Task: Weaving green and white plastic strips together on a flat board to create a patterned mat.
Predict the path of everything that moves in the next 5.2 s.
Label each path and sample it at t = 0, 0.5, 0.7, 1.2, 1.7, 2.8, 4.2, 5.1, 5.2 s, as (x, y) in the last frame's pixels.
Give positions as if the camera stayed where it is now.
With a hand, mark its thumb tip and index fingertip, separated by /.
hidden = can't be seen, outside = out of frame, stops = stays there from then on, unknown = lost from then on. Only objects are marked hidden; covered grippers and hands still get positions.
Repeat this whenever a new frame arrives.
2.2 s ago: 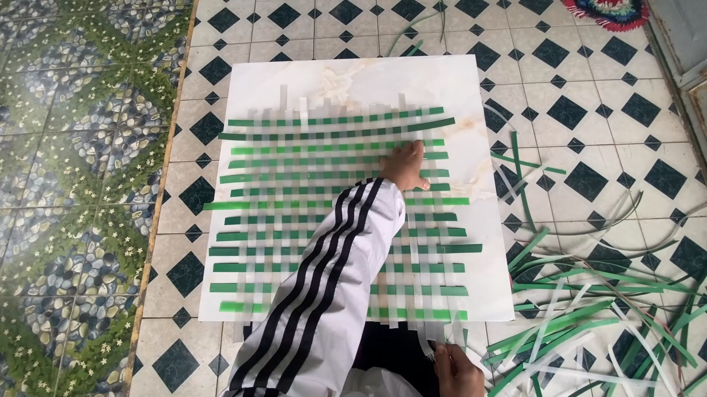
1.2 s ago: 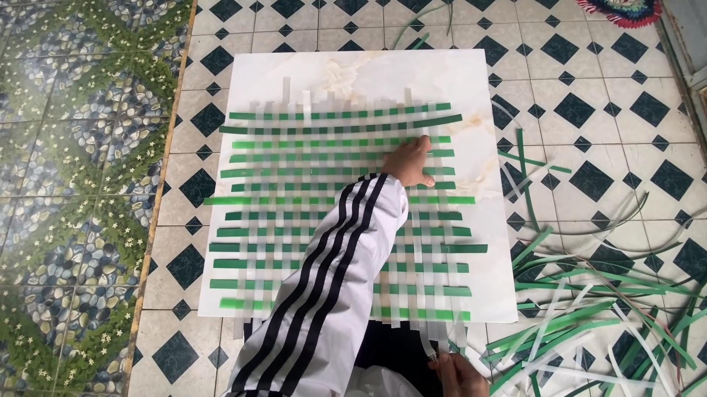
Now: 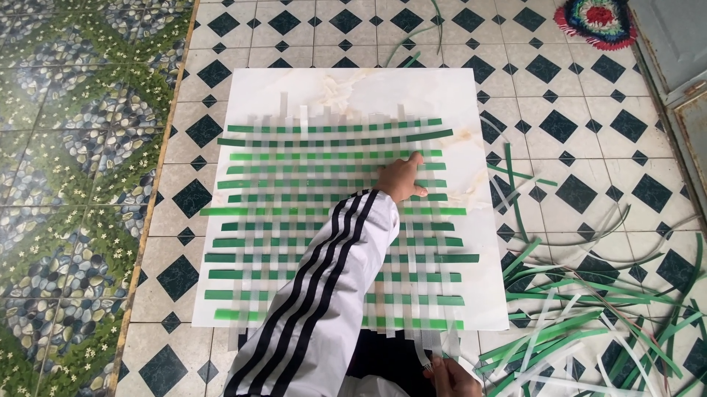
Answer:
translucent white plastic strip: (421, 260) (421, 261) (422, 260) (421, 260) (420, 260) (421, 248) stops
left hand: (426, 195)/(419, 168) (430, 199)/(419, 164) (431, 204)/(421, 162) (439, 199)/(420, 162) (441, 200)/(419, 160) (426, 185)/(423, 162) (421, 184)/(422, 161) stops
right hand: (437, 358)/(428, 370) (436, 354)/(428, 371) (436, 352)/(429, 364) (439, 353)/(430, 366) (438, 357)/(426, 366) (462, 179)/(464, 184) (480, 368)/(484, 371) (434, 365)/(430, 368) (435, 363)/(429, 375)

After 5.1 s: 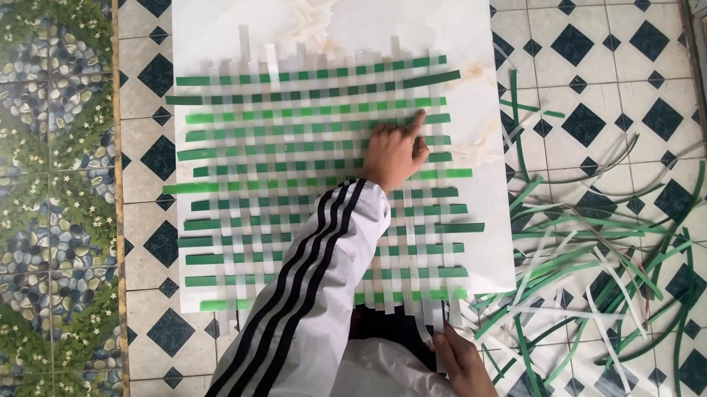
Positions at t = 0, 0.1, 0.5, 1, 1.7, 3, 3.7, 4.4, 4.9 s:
left hand: (421, 140)/(423, 108) (421, 141)/(422, 108) (421, 141)/(423, 108) (431, 124)/(420, 93) (426, 128)/(420, 103) (426, 120)/(415, 81) (428, 125)/(415, 78) (428, 126)/(418, 98) (428, 139)/(419, 96)
right hand: (438, 336)/(433, 336) (440, 336)/(433, 345) (442, 335)/(436, 351) (446, 342)/(441, 360) (443, 330)/(439, 351) (440, 328)/(426, 341) (435, 328)/(421, 334) (436, 330)/(422, 333) (435, 325)/(423, 326)

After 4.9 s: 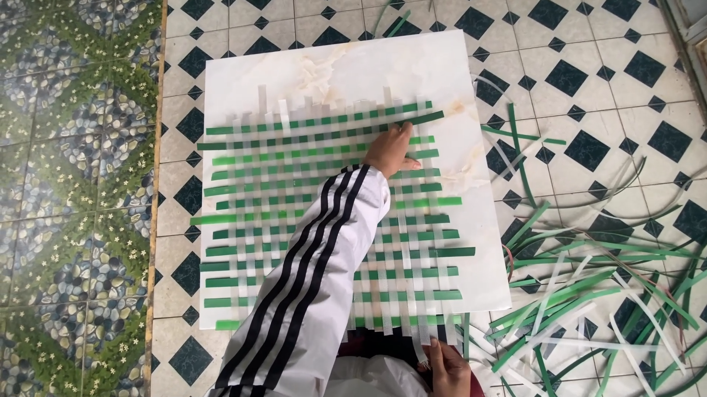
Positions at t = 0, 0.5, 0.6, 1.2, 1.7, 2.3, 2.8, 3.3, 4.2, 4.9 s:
left hand: (420, 169)/(409, 133) (421, 169)/(412, 113) (420, 169)/(410, 122) (421, 166)/(408, 117) (421, 171)/(411, 127) (422, 167)/(412, 115) (421, 166)/(407, 131) stops

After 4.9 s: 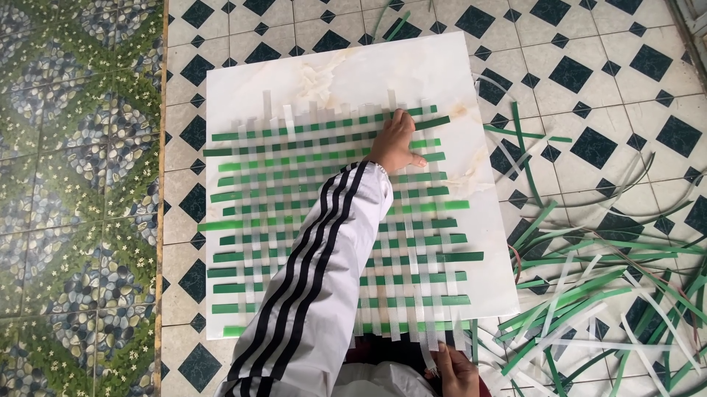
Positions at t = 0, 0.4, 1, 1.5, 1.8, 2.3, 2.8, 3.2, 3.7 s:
translucent white plastic strip: (430, 237) (429, 237) (420, 232) (424, 229) (422, 227) (422, 230) (424, 227) (424, 222) (419, 220)
left hand: (424, 168)/(411, 132) (424, 167)/(410, 132) (424, 164)/(405, 127) (419, 158)/(396, 128) (419, 158)/(397, 131) (418, 159)/(400, 134) (421, 157)/(401, 136) (417, 154)/(399, 133) (415, 154)/(398, 133)
right hand: (441, 346)/(430, 353) (441, 347)/(430, 350) (443, 348)/(428, 355) (447, 348)/(435, 353) (444, 345)/(433, 345) (440, 350)/(430, 373) (443, 350)/(427, 358) (447, 344)/(432, 346) (447, 348)/(428, 349)

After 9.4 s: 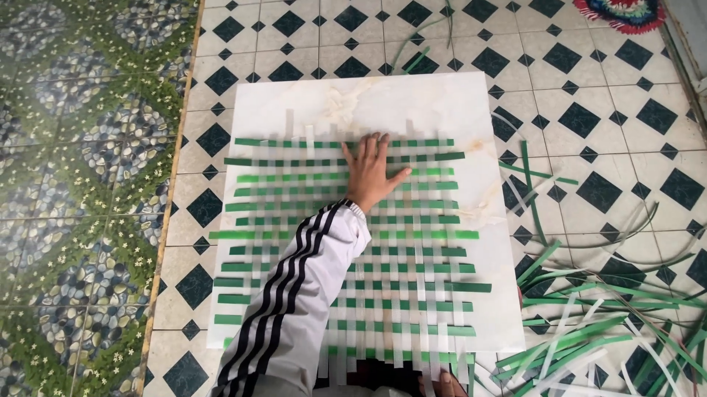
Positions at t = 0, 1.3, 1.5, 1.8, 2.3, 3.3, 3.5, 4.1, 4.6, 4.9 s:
green and white woven mat: (345, 240) (345, 240) (345, 240) (345, 240) (345, 240) (345, 240) (345, 240) (344, 244) (351, 226) (351, 223)
left hand: (411, 168)/(386, 135) (405, 172)/(391, 144) (407, 172)/(393, 143) (407, 172)/(393, 145) (409, 172)/(394, 145) (411, 171)/(397, 146) (411, 171)/(396, 146) (330, 325)/(322, 276) (322, 304)/(318, 262) (298, 336)/(316, 290)
right hand: (446, 371)/(427, 371) (446, 359)/(434, 362) (445, 366)/(426, 367) (445, 370)/(432, 370) (447, 364)/(424, 374) (446, 357)/(434, 370) (482, 387)/(449, 363) (404, 337)/(425, 299) (402, 310)/(423, 270) (382, 345)/(385, 280)

